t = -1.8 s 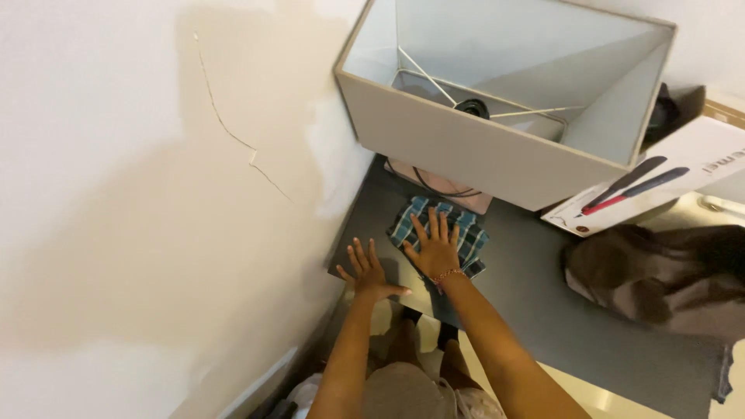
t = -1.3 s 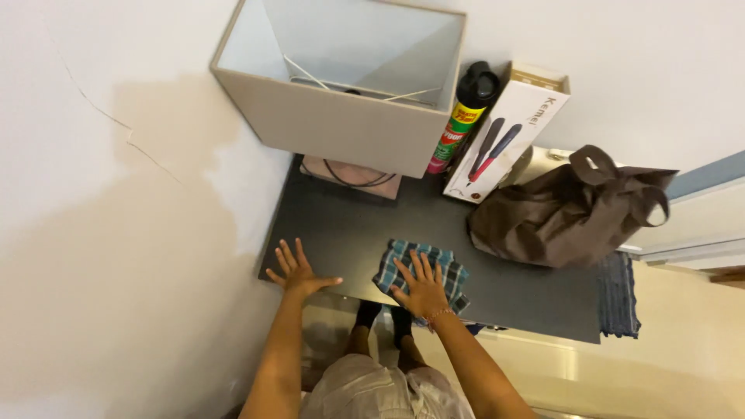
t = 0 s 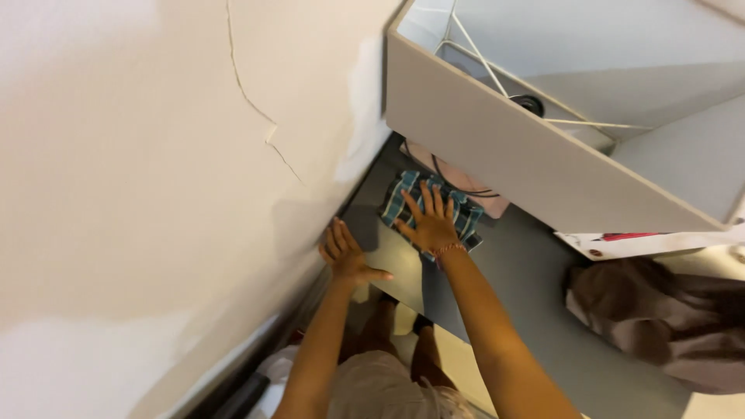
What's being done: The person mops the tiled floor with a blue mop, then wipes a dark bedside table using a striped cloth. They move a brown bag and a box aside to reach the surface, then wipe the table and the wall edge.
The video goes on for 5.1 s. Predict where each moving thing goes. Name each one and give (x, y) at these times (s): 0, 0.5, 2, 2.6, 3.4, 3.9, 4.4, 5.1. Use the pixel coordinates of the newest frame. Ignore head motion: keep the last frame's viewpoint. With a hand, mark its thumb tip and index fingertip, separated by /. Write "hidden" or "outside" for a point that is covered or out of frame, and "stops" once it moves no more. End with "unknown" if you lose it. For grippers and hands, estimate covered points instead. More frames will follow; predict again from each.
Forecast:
blue plaid cloth: (432, 213) (416, 226) (410, 192) (419, 261) (469, 315) (404, 266) (378, 242) (444, 305)
left hand: (392, 276)/(341, 224) (390, 277)/(339, 224) (396, 278)/(345, 225) (388, 276)/(341, 223) (340, 251)/(327, 236) (334, 251)/(322, 238) (331, 259)/(324, 239) (325, 228)/(318, 229)
right hand: (398, 223)/(405, 194) (382, 234)/(392, 205) (377, 205)/(382, 175) (384, 273)/(390, 241) (430, 323)/(439, 291) (366, 287)/(371, 253) (343, 257)/(348, 225) (406, 317)/(414, 284)

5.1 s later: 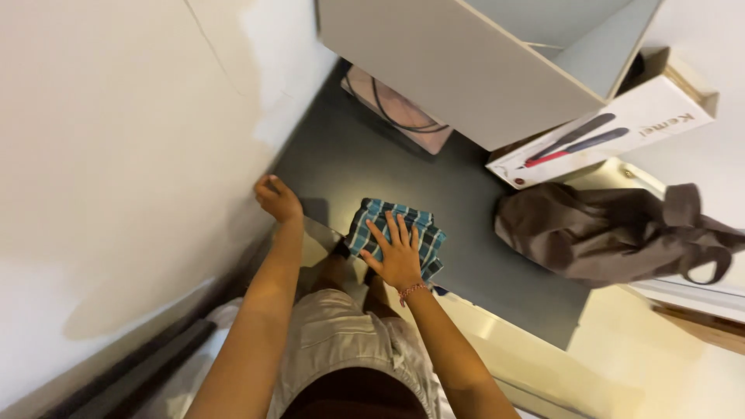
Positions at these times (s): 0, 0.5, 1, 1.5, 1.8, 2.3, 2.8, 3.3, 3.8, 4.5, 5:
blue plaid cloth: (396, 237) (402, 231) (377, 187) (361, 127) (364, 131) (421, 236) (394, 237) (351, 201) (342, 144) (390, 222) (383, 196)
left hand: (274, 174)/(267, 177) (277, 183)/(275, 186) (278, 183)/(275, 185) (278, 180)/(275, 184) (278, 183)/(274, 186) (275, 180)/(266, 190) (276, 180)/(272, 191) (267, 194)/(273, 195) stops
right hand: (361, 252)/(367, 220) (371, 260)/(368, 226) (345, 205)/(346, 175) (327, 134)/(335, 106) (327, 139)/(335, 111) (389, 249)/(395, 219) (366, 257)/(361, 228) (329, 235)/(317, 207) (311, 166)/(305, 135) (357, 227)/(364, 197) (350, 204)/(358, 175)

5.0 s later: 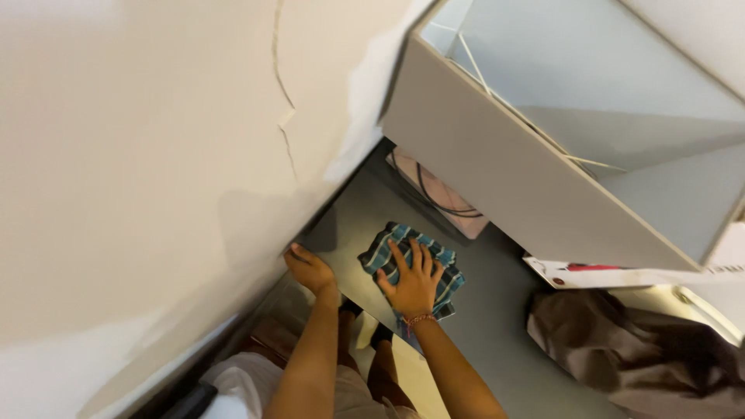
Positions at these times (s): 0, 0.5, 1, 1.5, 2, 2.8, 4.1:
blue plaid cloth: (412, 268) (399, 222) (391, 205) (389, 199) (371, 236) (371, 221) (455, 311)
left hand: (293, 244)/(296, 247) (297, 242)/(299, 244) (299, 242)/(300, 244) (297, 241)/(299, 243) (296, 241)/(300, 243) (296, 242)/(298, 245) (307, 218)/(298, 238)
right hand: (376, 271)/(388, 242) (365, 221)/(379, 197) (354, 201)/(369, 176) (353, 198)/(367, 172) (335, 249)/(338, 216) (333, 228)/(341, 198) (421, 303)/(436, 279)

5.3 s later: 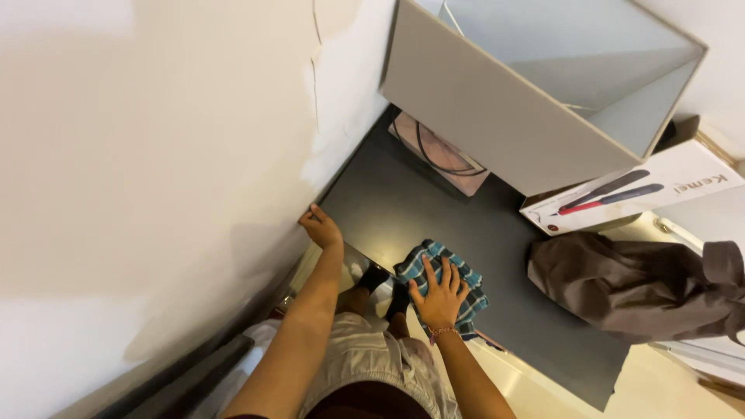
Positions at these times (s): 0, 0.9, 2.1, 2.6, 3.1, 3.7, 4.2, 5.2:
blue plaid cloth: (442, 287) (411, 199) (448, 285) (480, 312) (449, 267) (496, 296) (508, 336) (587, 383)
left hand: (313, 205)/(311, 214) (312, 213)/(310, 219) (435, 345)/(456, 360) unknown
right hand: (409, 279)/(423, 256) (378, 204)/(386, 179) (415, 282)/(431, 257) (447, 304)/(461, 281) (413, 263)/(428, 239) (464, 286)/(482, 267) (478, 314)/(503, 306) (567, 357)/(592, 352)

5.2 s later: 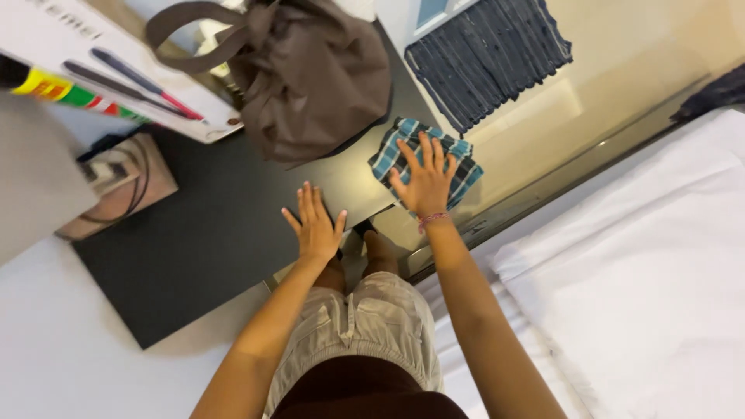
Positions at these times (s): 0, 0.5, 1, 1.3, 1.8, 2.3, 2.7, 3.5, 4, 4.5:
blue plaid cloth: (426, 166) (433, 154) (433, 152) (427, 156) (398, 169) (254, 249) (245, 255) (273, 241) (229, 186) (221, 233)
left hand: (344, 213)/(319, 191) (375, 195)/(364, 169) (374, 196)/(364, 169) (369, 197)/(359, 168) (235, 264)/(205, 255) (200, 294)/(160, 299) (195, 303)/(162, 299) (205, 312)/(140, 315) (209, 314)/(146, 315) (210, 313)/(145, 313)
right hand: (392, 171)/(398, 142) (398, 161)/(406, 128) (398, 157)/(407, 124) (391, 161)/(402, 128) (367, 183)/(366, 152) (239, 282)/(218, 258) (232, 285)/(211, 271) (261, 257)/(243, 235) (207, 204)/(199, 173) (209, 255)/(192, 229)

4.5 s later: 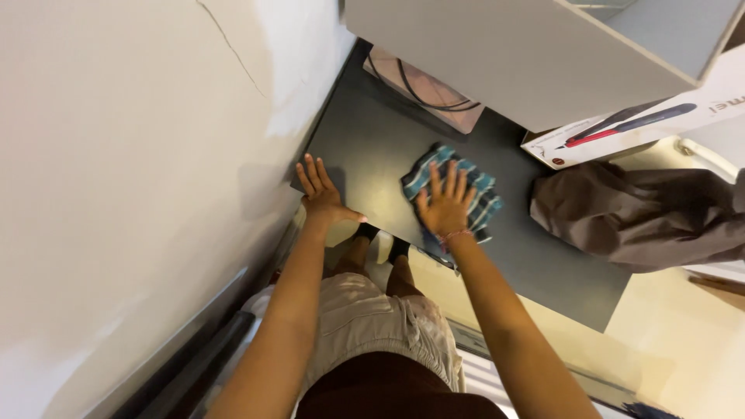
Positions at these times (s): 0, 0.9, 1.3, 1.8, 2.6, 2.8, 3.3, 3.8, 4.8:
blue plaid cloth: (452, 193) (374, 114) (378, 175) (438, 212) (374, 149) (396, 190) (479, 229) (394, 155) (420, 226)
left hand: (366, 221)/(316, 160) (369, 221)/(320, 162) (368, 224)/(316, 163) (368, 220)/(318, 161) (367, 223)/(319, 164) (362, 221)/(314, 160) (291, 177)/(289, 184) (287, 190)/(286, 195) (277, 193)/(280, 190)
right hand: (421, 192)/(433, 164) (341, 122)/(344, 90) (348, 183)/(344, 152) (407, 227)/(401, 197) (339, 156)/(336, 124) (363, 198)/(361, 168) (446, 231)/(455, 204) (362, 163)/(359, 131) (388, 234)/(387, 205)

